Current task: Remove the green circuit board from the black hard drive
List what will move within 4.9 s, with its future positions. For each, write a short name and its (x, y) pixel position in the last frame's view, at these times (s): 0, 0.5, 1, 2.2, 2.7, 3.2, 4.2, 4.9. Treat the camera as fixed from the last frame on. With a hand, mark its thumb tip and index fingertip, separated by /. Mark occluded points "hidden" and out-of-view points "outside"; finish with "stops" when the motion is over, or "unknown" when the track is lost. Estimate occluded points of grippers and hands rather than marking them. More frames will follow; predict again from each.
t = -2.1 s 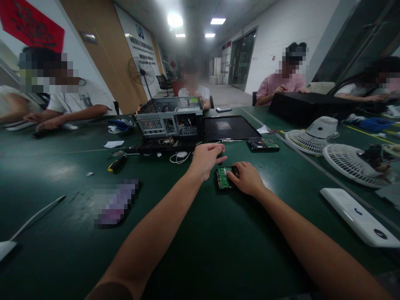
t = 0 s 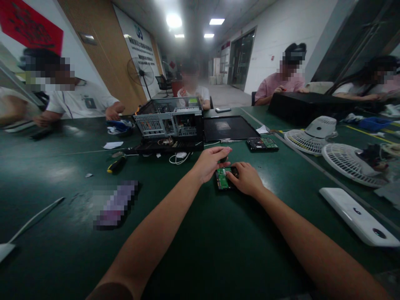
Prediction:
left hand: (231, 149)/(232, 150) (226, 148)/(229, 151) (230, 150)/(228, 151) (229, 146)/(227, 149) (227, 148)/(226, 150) (228, 148)/(229, 152) (223, 144)/(229, 149) (232, 154)/(231, 151)
right hand: (228, 172)/(231, 167) (227, 171)/(230, 168) (228, 172)/(231, 168) (228, 171)/(231, 168) (228, 172)/(231, 168) (227, 172)/(231, 168) (228, 172)/(231, 167) (267, 163)/(266, 163)

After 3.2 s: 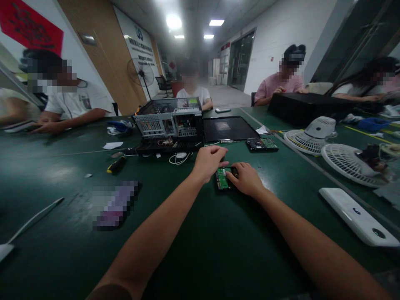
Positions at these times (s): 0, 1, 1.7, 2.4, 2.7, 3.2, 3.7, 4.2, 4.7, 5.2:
dark-handled screwdriver: (222, 159) (223, 155) (219, 154) (220, 154) (219, 154) (218, 153) stops
left hand: (228, 148)/(229, 152) (223, 145)/(229, 149) (232, 154)/(231, 152) (234, 154)/(232, 152) (234, 156)/(233, 154) (231, 155)/(230, 153) stops
right hand: (227, 172)/(231, 168) (228, 172)/(231, 168) (268, 164)/(266, 164) (263, 167)/(263, 168) (257, 160)/(257, 161) (226, 184)/(224, 186) (227, 181)/(224, 182) (226, 189)/(225, 190) (225, 187)/(224, 188) (225, 185)/(224, 187)

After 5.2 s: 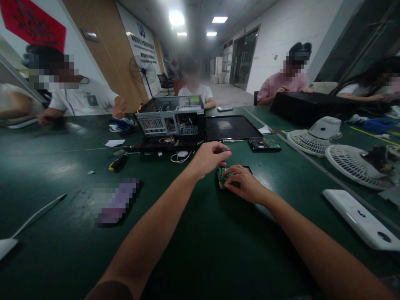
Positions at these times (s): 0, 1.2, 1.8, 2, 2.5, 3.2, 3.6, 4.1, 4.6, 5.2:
dark-handled screwdriver: (219, 152) (219, 149) (220, 151) (219, 152) (220, 153) (220, 154) (222, 157) (224, 159) stops
right hand: (227, 184)/(226, 186) (231, 190)/(226, 174) (230, 185)/(228, 170) stops

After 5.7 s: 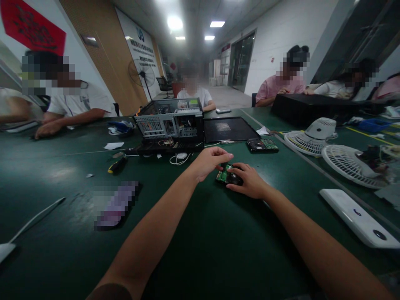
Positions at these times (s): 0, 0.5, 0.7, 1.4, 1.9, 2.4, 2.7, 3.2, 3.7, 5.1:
left hand: (234, 156)/(229, 157) (233, 154)/(230, 157) (233, 152)/(230, 157) (233, 154)/(232, 156) (231, 154)/(233, 157) (230, 153)/(233, 155) (228, 150)/(232, 154) (233, 151)/(230, 155) (229, 154)/(230, 155) (229, 153)/(233, 156)

